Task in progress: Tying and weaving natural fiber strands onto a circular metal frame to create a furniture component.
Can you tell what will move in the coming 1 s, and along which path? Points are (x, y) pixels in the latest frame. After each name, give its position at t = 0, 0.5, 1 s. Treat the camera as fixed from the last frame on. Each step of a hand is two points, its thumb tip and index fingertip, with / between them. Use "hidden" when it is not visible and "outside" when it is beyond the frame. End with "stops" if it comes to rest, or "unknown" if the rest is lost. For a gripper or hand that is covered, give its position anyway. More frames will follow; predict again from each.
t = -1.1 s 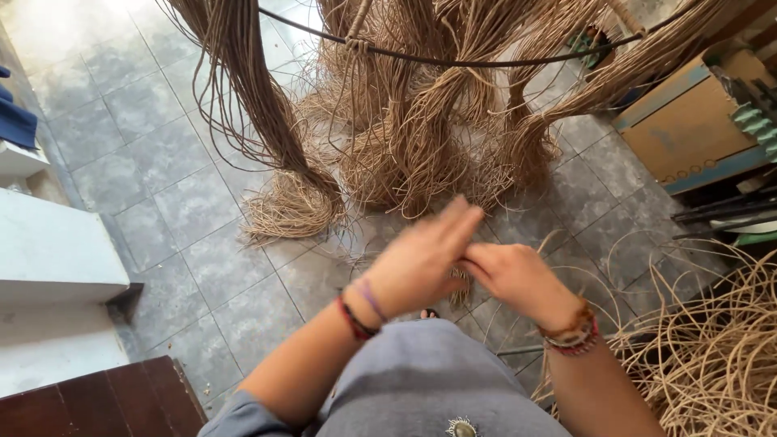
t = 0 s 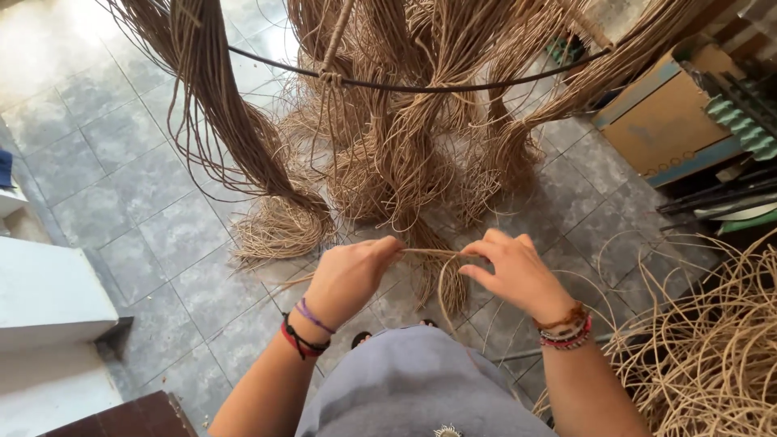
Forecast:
thin tan fiber strand: (431, 252) (423, 260) (452, 268)
left hand: (395, 255)/(391, 259) (403, 263)/(410, 262) (457, 268)/(456, 253)
right hand: (463, 270)/(463, 261) (437, 267)/(431, 267) (461, 264)/(455, 256)

